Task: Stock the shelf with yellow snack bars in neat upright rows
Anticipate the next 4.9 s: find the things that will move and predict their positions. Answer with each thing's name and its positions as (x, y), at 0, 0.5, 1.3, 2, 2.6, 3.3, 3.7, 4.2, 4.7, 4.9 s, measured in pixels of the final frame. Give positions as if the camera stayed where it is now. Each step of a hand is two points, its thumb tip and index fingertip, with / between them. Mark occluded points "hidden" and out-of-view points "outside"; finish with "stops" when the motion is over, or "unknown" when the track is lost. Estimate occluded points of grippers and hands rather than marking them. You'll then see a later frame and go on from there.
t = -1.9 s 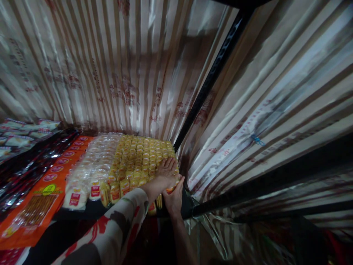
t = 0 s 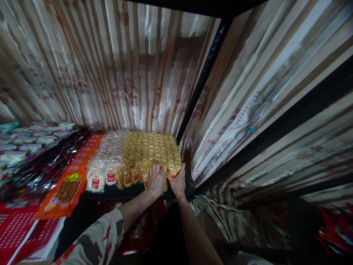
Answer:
yellow snack bar with red label: (164, 182) (164, 165) (181, 136) (182, 141) hidden hidden hidden hidden hidden hidden
yellow snack bar with red label: (159, 188) (159, 188) (159, 188) (159, 188) (159, 188) (159, 188) (159, 188) (161, 192) (173, 162) (176, 143)
left hand: (164, 174)/(166, 176) (160, 157)/(161, 159) (180, 135)/(182, 130) (182, 142)/(185, 142) (180, 144)/(182, 145) (168, 159)/(168, 161) (157, 183)/(161, 179) (162, 186)/(160, 188) (169, 160)/(172, 155) (175, 142)/(177, 138)

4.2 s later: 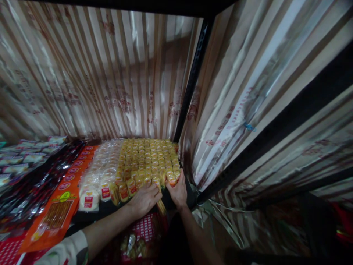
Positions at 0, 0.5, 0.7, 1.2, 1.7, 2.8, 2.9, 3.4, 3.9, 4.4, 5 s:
yellow snack bar with red label: (161, 205) (171, 169) (172, 148) (181, 144) hidden hidden hidden hidden hidden hidden hidden
yellow snack bar with red label: (147, 197) (147, 197) (147, 197) (147, 197) (147, 197) (147, 197) (147, 197) (147, 197) (146, 200) (179, 147) (181, 146)
left hand: (160, 199)/(159, 201) (166, 169)/(169, 162) (171, 147)/(173, 143) (181, 147)/(183, 147) (180, 150)/(181, 151) (169, 158)/(169, 158) (157, 168)/(158, 167) (143, 192)/(143, 183) (144, 193)/(147, 188) (177, 147)/(180, 141) (180, 149)/(182, 148)

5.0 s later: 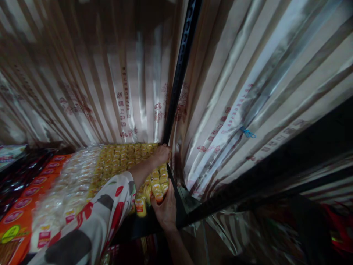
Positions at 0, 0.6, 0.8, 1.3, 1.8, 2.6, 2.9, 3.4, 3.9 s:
yellow snack bar with red label: (141, 206) (141, 206) (141, 206) (141, 206) (141, 206) (146, 202) (166, 162) (170, 155) hidden
left hand: (167, 154)/(170, 153) (167, 155)/(169, 156) (168, 155)/(169, 156) (167, 155)/(169, 156) (148, 187)/(150, 187) (143, 208)/(144, 198) (164, 164)/(166, 155) (171, 157)/(171, 153) (171, 160)/(172, 159)

